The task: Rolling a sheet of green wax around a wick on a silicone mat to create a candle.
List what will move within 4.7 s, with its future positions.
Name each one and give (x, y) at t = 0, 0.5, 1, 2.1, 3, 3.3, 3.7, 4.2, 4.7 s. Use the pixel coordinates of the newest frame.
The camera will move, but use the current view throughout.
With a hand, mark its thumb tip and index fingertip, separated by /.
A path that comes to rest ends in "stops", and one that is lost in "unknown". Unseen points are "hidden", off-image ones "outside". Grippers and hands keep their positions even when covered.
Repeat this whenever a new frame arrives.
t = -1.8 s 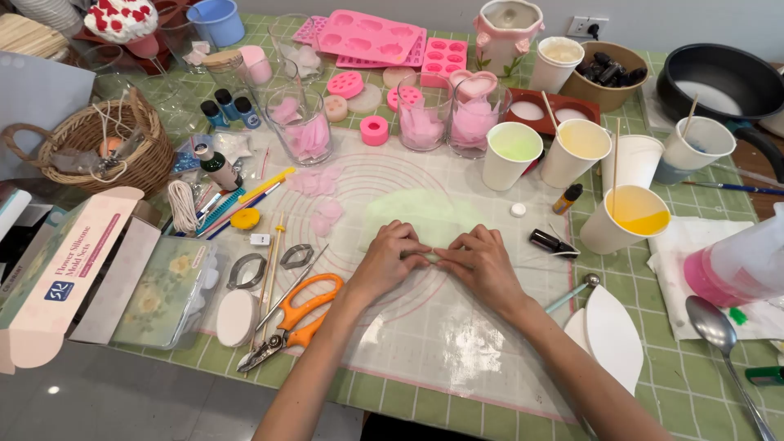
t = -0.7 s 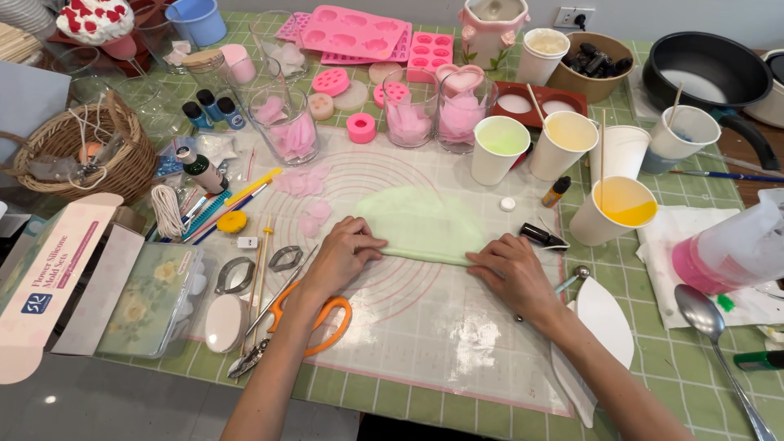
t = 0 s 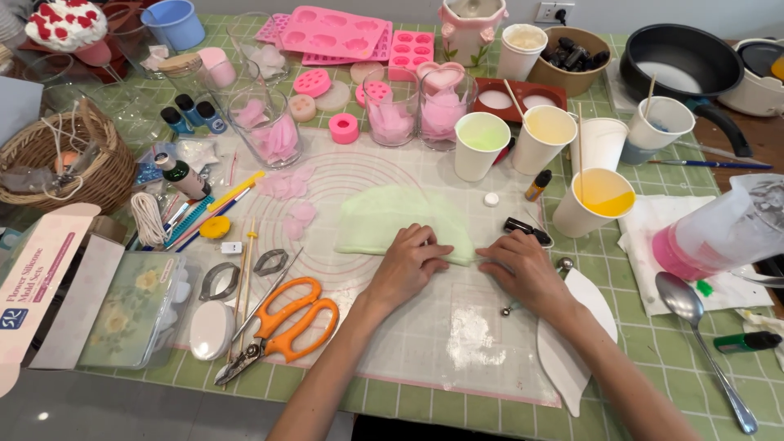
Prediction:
green wax roll with wick: (380, 250) (390, 251) (390, 251) (385, 252) (380, 251) (402, 255) stops
left hand: (447, 268)/(451, 253) (461, 270)/(461, 263) (464, 267)/(463, 264) (458, 269)/(456, 261) (457, 263)/(455, 251) (379, 251)/(382, 244) (366, 261)/(369, 245) (390, 257)/(387, 250) (395, 259)/(393, 252)
right hand: (483, 270)/(480, 253) (484, 269)/(483, 260) (481, 270)/(479, 260) (469, 271)/(468, 262) (467, 270)/(464, 259) (462, 268)/(457, 255) (450, 273)/(447, 246) (431, 266)/(431, 253) (428, 264)/(427, 253)

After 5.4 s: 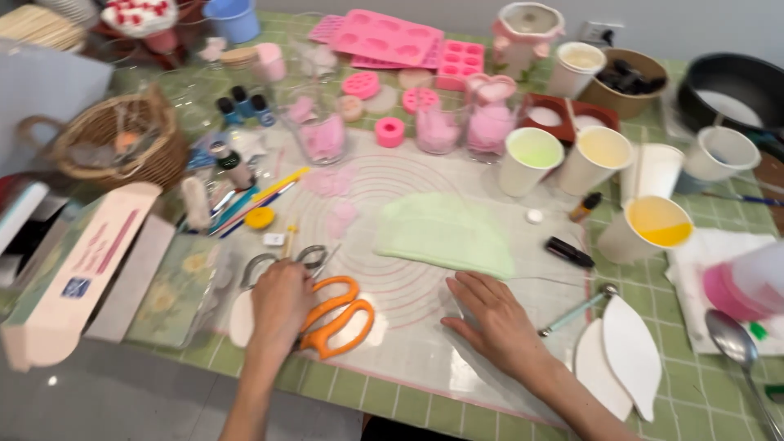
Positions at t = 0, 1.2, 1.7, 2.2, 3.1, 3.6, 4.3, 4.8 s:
green wax roll with wick: (443, 261) (473, 267) (473, 267) (473, 265) (454, 259) (438, 254) stops
thin metal needle tool: (316, 272) (474, 252) (474, 253) (473, 254) (448, 247) (430, 241) (400, 237) (376, 228)
left hand: (304, 282)/(305, 280) (475, 256)/(469, 254) (475, 257)/(470, 256) (469, 254)/(466, 252) (446, 246)/(444, 245) (422, 238)/(421, 239) (389, 235)/(389, 234) (369, 227)/(370, 225)
right hand: (448, 323)/(452, 281) (517, 289)/(522, 277) (517, 291)/(521, 277) (516, 289)/(520, 276) (502, 279)/(502, 259) (476, 277)/(480, 258) stops

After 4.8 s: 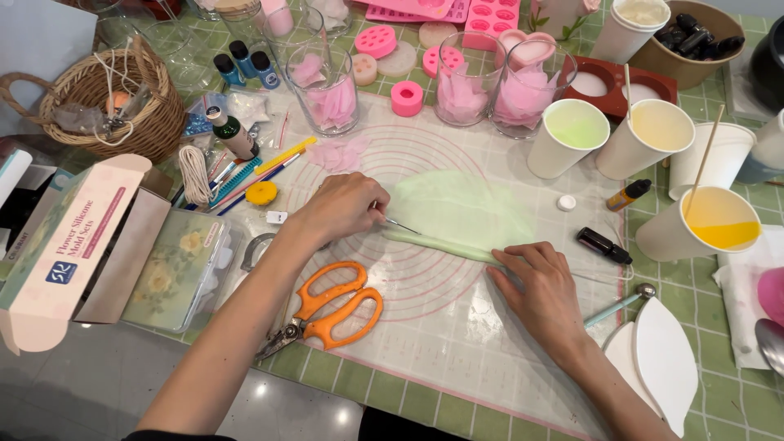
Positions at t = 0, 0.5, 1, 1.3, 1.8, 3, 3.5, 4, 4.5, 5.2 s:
green wax roll with wick: (448, 246) (450, 249) (446, 247) (445, 248) (457, 244) (507, 315) (576, 354) (584, 358) (606, 369) (609, 337)
thin metal needle tool: (381, 217) (349, 215) (339, 203) (366, 206) (350, 233) stops
left hand: (373, 217)/(374, 214) (340, 214)/(340, 211) (339, 210)/(335, 209) (368, 221)/(363, 210) (437, 247)/(430, 235) (488, 327)/(466, 319) (527, 369)/(536, 378) (562, 403)/(573, 402) (614, 419)/(618, 389) (609, 367)/(610, 366)
right hand: (495, 275)/(498, 254) (496, 273)/(499, 252) (472, 273)/(482, 252) (474, 270)/(482, 256) (476, 262)/(487, 241) (535, 334)/(531, 311) (634, 348)/(631, 282) (653, 330)/(579, 276) (663, 335)/(586, 297) (657, 308)/(585, 295)

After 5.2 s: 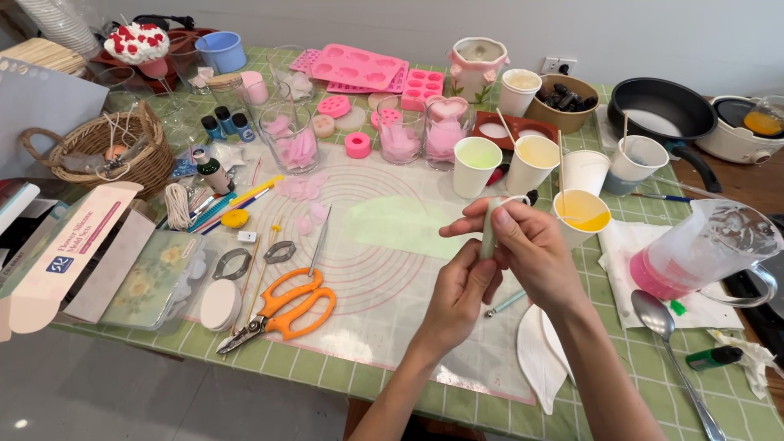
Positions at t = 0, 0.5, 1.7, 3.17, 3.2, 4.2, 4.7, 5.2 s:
green wax roll with wick: (488, 240) (489, 248) (454, 268) (412, 302) (411, 303) (415, 306) (419, 304) (437, 315)
left hand: (490, 260)/(498, 270) (485, 260)/(507, 248) (456, 220)/(477, 223) (293, 287)/(283, 259) (286, 289)/(270, 256) (408, 340)/(399, 305) (409, 335)/(402, 301) (437, 333)/(428, 293)
right hand: (503, 207)/(470, 214) (511, 220)/(473, 234) (472, 278)/(420, 279) (414, 319)/(414, 292) (415, 324)/(415, 289) (426, 346)/(423, 301) (432, 344)/(428, 299) (441, 306)/(446, 263)

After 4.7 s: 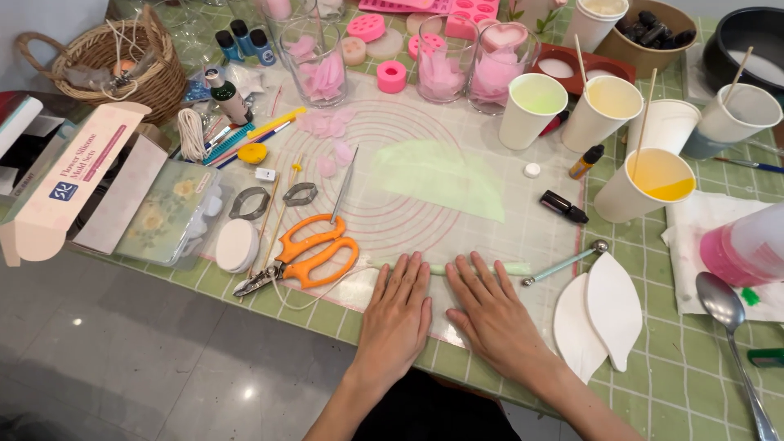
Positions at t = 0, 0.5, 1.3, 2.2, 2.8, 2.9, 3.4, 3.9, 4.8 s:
green wax roll with wick: (441, 268) (460, 281) (473, 287) (467, 285) (468, 289) (468, 295) (461, 260) (470, 296) (438, 264)
teal ball-tipped modeling tool: (564, 265) (564, 265) (552, 276) (611, 292) stops
left hand: (428, 300)/(423, 263) (458, 300)/(453, 257) (474, 257)/(455, 211) (465, 246)/(459, 200) (461, 259)/(457, 210) (462, 269)/(462, 220) (460, 211)/(447, 163) (462, 268)/(456, 223) (431, 224)/(416, 176)
right hand: (451, 311)/(452, 264) (465, 271)/(476, 225) (551, 289)/(540, 274) (475, 282)/(482, 239) (473, 281)/(490, 242) (473, 295)/(490, 253) (469, 233)/(488, 192) (469, 308)/(485, 262) (443, 239)/(467, 188)

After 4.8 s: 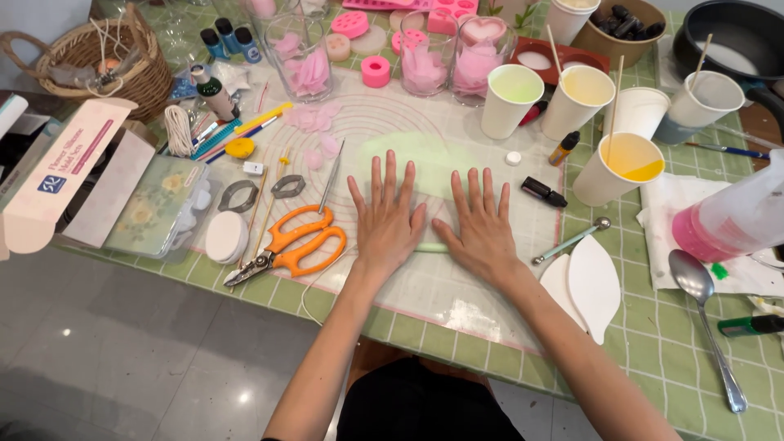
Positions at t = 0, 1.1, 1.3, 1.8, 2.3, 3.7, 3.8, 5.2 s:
green wax roll with wick: (431, 247) (431, 260) (440, 268) (454, 254) (456, 254) (463, 260) (464, 270) (432, 235)
left hand: (424, 209)/(409, 162) (427, 238)/(424, 193) (421, 244)/(404, 197) (458, 218)/(449, 173) (459, 217)/(454, 172) (467, 232)/(458, 186) (466, 249)/(456, 201) (420, 190)/(403, 145)
right hand: (436, 223)/(458, 173) (440, 256)/(455, 208) (472, 270)/(496, 216) (563, 212)/(609, 164) (541, 218)/(578, 171) (492, 220)/(517, 176) (476, 226)/(498, 182) (442, 198)/(455, 157)

